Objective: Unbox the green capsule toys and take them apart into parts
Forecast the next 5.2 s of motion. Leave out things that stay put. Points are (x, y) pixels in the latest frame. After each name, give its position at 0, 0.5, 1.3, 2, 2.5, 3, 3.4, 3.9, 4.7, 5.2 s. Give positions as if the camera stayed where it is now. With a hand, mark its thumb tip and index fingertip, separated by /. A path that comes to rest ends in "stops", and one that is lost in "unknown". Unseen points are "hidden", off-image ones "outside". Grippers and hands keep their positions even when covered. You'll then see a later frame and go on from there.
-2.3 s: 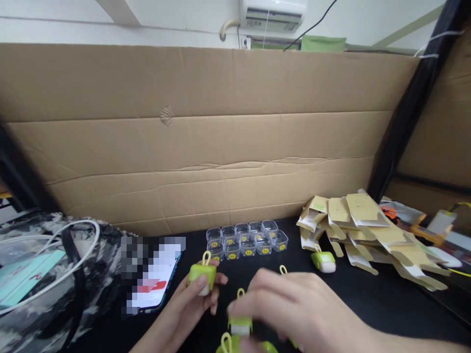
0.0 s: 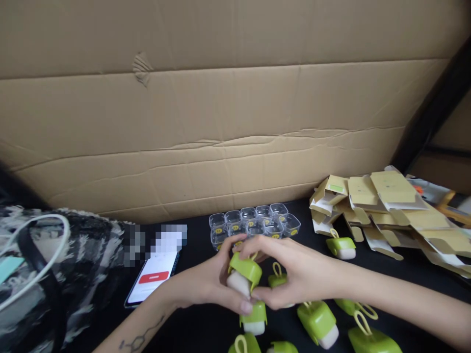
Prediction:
green capsule toy shell: (245, 268) (251, 265) (274, 299) outside outside (280, 329) (278, 324) (293, 238) (312, 246) (312, 248)
pale pink roller: (238, 284) (214, 266) (213, 282) stops
yellow loop strap: (254, 256) (258, 259) (290, 291) hidden hidden (278, 337) (266, 340) (249, 271) (272, 259) (271, 263)
left hand: (251, 310)/(256, 244) (221, 265)/(218, 261) (257, 319)/(264, 314) outside outside (258, 349)/(274, 348) (250, 340)/(258, 344) (244, 271)/(245, 271) (267, 257)/(266, 255) (280, 295)/(257, 287)
right hand: (261, 294)/(243, 260) (255, 280)/(250, 258) (283, 339)/(281, 291) outside outside (297, 351)/(278, 323) (297, 343)/(267, 322) (297, 245)/(293, 231) (320, 245)/(306, 236) (311, 273)/(300, 277)

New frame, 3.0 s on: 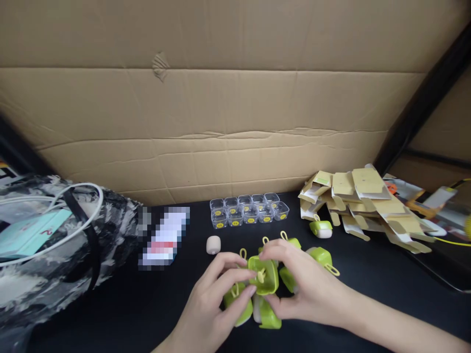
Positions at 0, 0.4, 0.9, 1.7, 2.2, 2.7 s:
green capsule toy shell: (263, 275) (262, 272) (280, 219) (295, 226) stops
yellow loop strap: (261, 276) (252, 279) (242, 241) (262, 236) stops
left hand: (246, 284)/(257, 282) (240, 280)/(246, 282) (238, 240)/(239, 242) (258, 234)/(257, 233) (265, 251)/(248, 249) (232, 330)/(237, 302)
right hand: (274, 288)/(261, 264) (274, 279)/(254, 264) (283, 224)/(281, 213) (302, 224)/(291, 218) (289, 237)/(281, 240) (265, 306)/(250, 282)

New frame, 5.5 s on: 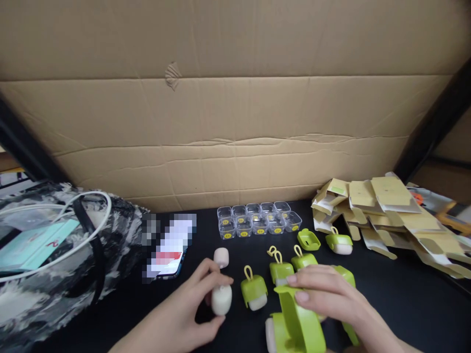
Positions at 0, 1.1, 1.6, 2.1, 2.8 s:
green capsule toy shell: (300, 319) (254, 333) (275, 325) (299, 317) (309, 235)
off-white roller: (222, 298) (222, 278) stops
yellow loop strap: hidden (270, 335) hidden hidden (263, 247)
right hand: outside/(298, 302) (275, 344)/(275, 349) unknown

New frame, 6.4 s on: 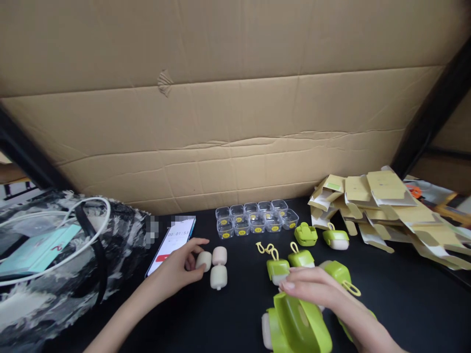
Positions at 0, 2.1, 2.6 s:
green capsule toy shell: (303, 322) (275, 332) (332, 230)
left hand: (203, 266)/(210, 249) (271, 348)/(267, 347) (250, 246)/(255, 250)
right hand: outside/(285, 290) outside/(255, 343) (341, 232)/(344, 237)

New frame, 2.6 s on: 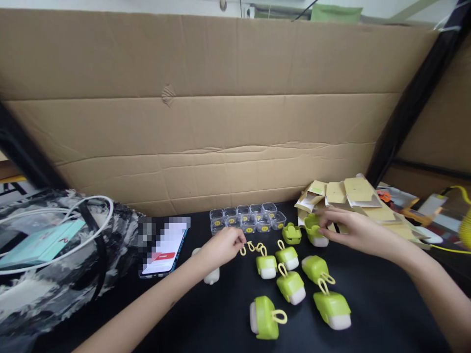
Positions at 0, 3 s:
green capsule toy shell: (313, 227) (308, 246)
pale pink roller: (253, 318) (225, 325)
left hand: (242, 244)/(247, 248) (226, 344)/(230, 319)

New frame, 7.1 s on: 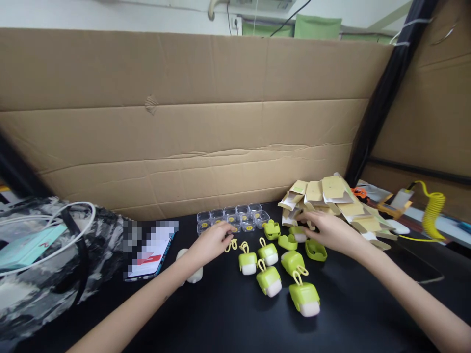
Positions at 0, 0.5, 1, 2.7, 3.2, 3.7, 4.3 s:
green capsule toy shell: (297, 232) (298, 211) (256, 301) (269, 323) (272, 322) (266, 322) (250, 307)
pale pink roller: (301, 237) (282, 265) (249, 313) (241, 341) (168, 302) (170, 302) (172, 301)
left hand: (231, 236)/(239, 235) (223, 284)/(239, 274) (254, 326)/(265, 310) outside/(253, 329) (164, 311)/(178, 293) unknown
right hand: (303, 226)/(299, 223) (294, 212)/(291, 200) (267, 313)/(251, 283) outside/(264, 313) (271, 349)/(269, 309) (268, 338)/(259, 309) (262, 328)/(259, 307)

